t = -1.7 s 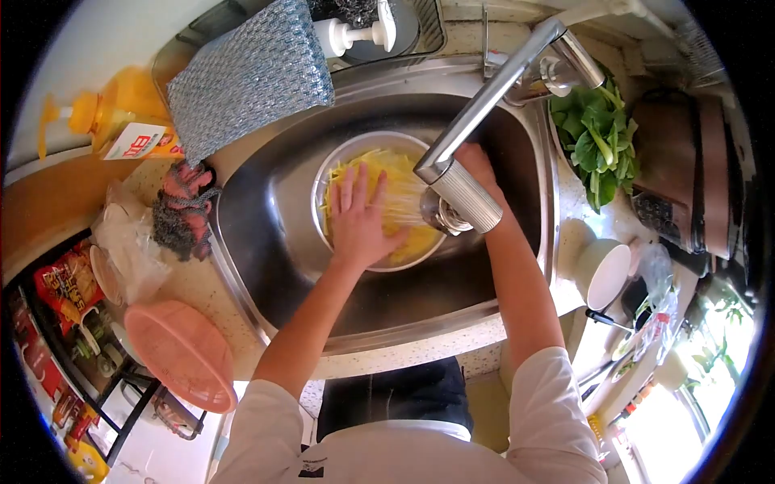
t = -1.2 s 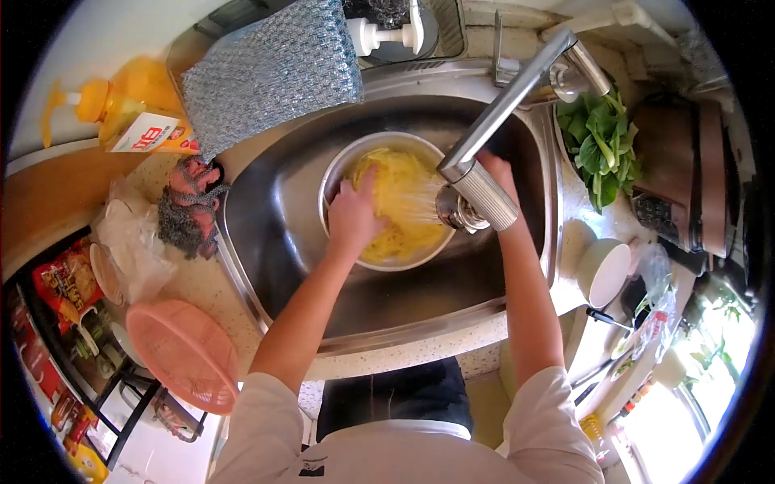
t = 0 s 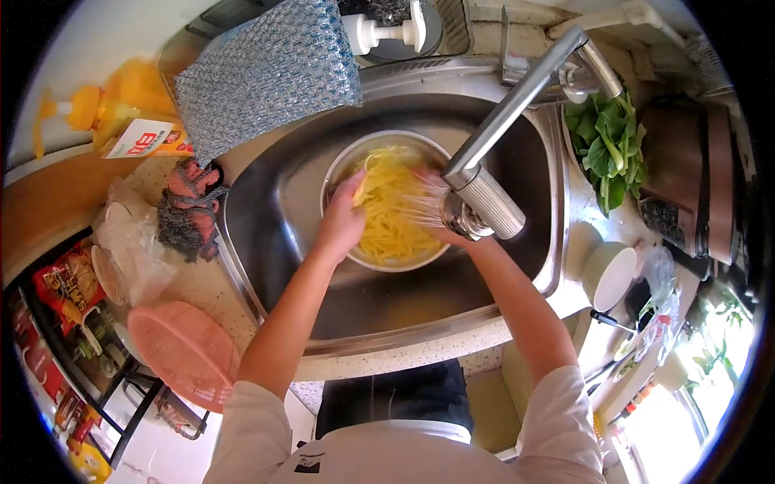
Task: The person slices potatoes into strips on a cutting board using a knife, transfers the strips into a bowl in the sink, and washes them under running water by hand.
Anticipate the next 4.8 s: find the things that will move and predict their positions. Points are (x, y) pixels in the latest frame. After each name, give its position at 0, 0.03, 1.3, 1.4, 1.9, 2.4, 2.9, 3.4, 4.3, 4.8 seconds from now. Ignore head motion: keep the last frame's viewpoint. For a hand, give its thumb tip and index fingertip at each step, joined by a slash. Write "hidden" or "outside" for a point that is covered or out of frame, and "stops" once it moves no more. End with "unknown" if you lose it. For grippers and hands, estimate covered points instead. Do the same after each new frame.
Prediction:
left hand: (371, 203)/(364, 177) (374, 202)/(367, 176) (294, 225)/(327, 204) (292, 227)/(327, 208) (343, 205)/(352, 196) (372, 193)/(365, 187) (371, 182)/(371, 176) (376, 200)/(367, 188) (375, 202)/(366, 175) (391, 240)/(401, 200)
right hand: (418, 197)/(405, 174) (406, 203)/(400, 176) (381, 239)/(360, 214) (362, 240)/(341, 216) (408, 243)/(389, 209) (409, 220)/(390, 195) (411, 201)/(400, 186) (450, 193)/(433, 185) (426, 226)/(420, 202) (411, 218)/(404, 192)

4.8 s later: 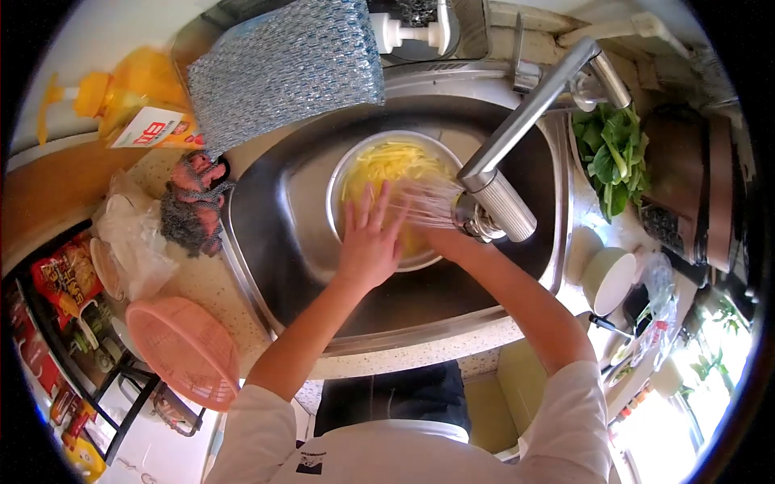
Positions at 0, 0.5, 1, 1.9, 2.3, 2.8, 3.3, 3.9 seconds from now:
metal faucet lever handle: (517, 39) (517, 39) (517, 39) (541, 35) (535, 43) stops
left hand: (395, 240)/(407, 200) (414, 239)/(407, 211) (396, 204)/(397, 159) (370, 226)/(369, 190) (366, 213)/(358, 196) (369, 204)/(369, 191) (349, 208)/(355, 195) (335, 198)/(331, 182)
right hand: (415, 219)/(409, 193) (407, 203)/(401, 170) (424, 230)/(423, 203) (496, 102)/(504, 58) (415, 223)/(429, 181) (405, 216)/(411, 177) (396, 242)/(371, 203) (398, 232)/(377, 213)

